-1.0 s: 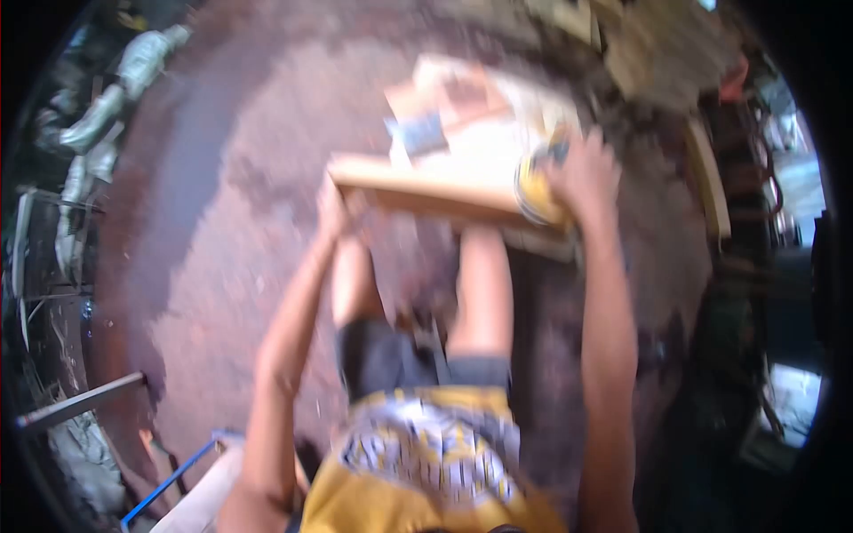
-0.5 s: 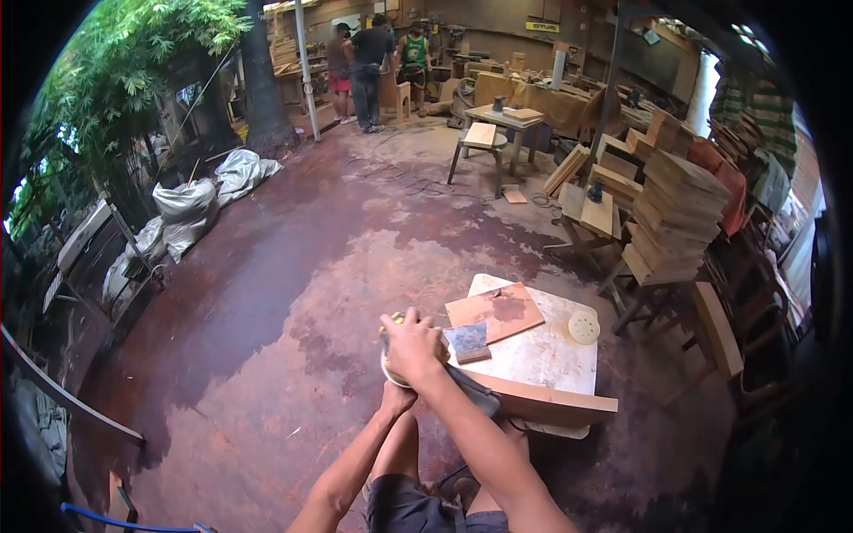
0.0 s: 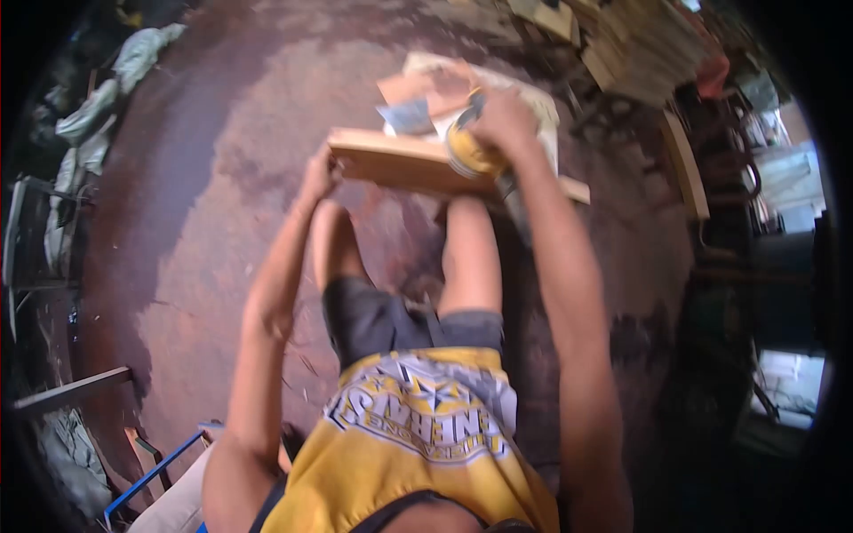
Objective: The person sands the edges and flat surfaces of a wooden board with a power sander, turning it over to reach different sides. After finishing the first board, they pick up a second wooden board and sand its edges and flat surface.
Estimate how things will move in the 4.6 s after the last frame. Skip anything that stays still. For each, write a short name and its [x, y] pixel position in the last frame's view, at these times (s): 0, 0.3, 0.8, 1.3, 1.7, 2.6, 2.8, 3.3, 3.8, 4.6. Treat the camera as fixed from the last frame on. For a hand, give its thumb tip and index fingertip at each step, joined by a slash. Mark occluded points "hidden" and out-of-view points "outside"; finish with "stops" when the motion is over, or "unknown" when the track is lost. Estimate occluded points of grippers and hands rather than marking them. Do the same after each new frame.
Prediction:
long light wooden board: [446, 171] [460, 171] [463, 164] [460, 155] [452, 152] [447, 218] [445, 218] [448, 220] [447, 215] [433, 226]
yellow and black power sander: [477, 144] [609, 240] [540, 402] [517, 409] [522, 379] [557, 189] [536, 176] [528, 141] [524, 132] [489, 140]
left hand: [343, 159]/[342, 142] [345, 148]/[343, 133] [354, 110]/[355, 109] [362, 115]/[358, 111] [354, 125]/[355, 117] [366, 247]/[373, 253] [365, 245]/[364, 262] [360, 240]/[356, 257] [360, 239]/[359, 243] [360, 241]/[360, 246]
right hand: [469, 124]/[483, 84] [609, 217]/[634, 193] [544, 385]/[572, 376] [516, 400]/[540, 396] [524, 370]/[551, 363] [560, 180]/[568, 152] [539, 162]/[543, 136] [525, 122]/[535, 100] [516, 114]/[532, 97] [485, 130]/[496, 113]

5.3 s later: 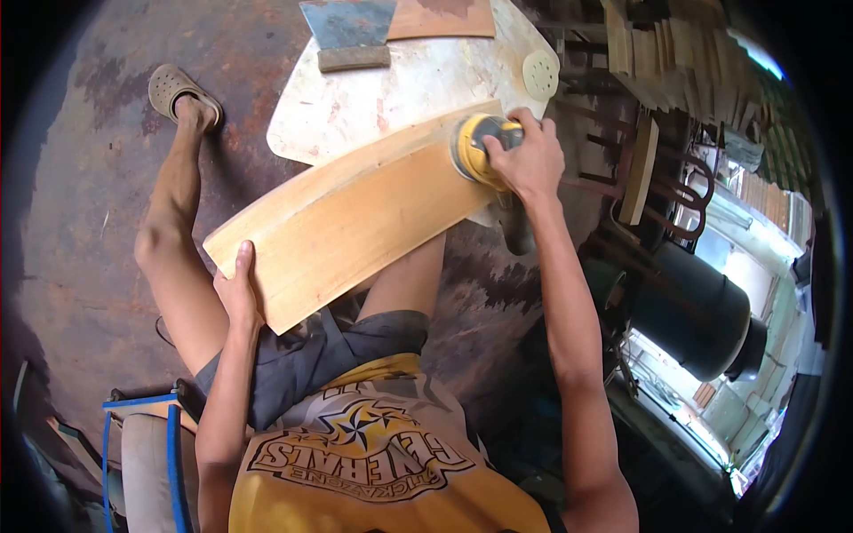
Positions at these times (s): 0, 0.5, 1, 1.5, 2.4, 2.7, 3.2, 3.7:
long light wooden board: [363, 213] [360, 214] [365, 208] [377, 185] [379, 189] [378, 190] [376, 182] [370, 199]
yellow and black power sander: [486, 149] [444, 201] [508, 199] [504, 212] [532, 178] [540, 184] [526, 190] [512, 186]
left hand: [246, 240]/[245, 237] [247, 235]/[250, 229] [244, 234]/[244, 223] [251, 202]/[248, 196] [260, 212]/[251, 204] [259, 213]/[247, 204] [258, 210]/[241, 200] [261, 209]/[248, 203]
right hand: [491, 138]/[511, 117] [447, 194]/[464, 161] [515, 186]/[539, 163] [510, 206]/[541, 180] [541, 156]/[566, 145] [551, 168]/[573, 156] [533, 176]/[560, 163] [514, 169]/[545, 152]

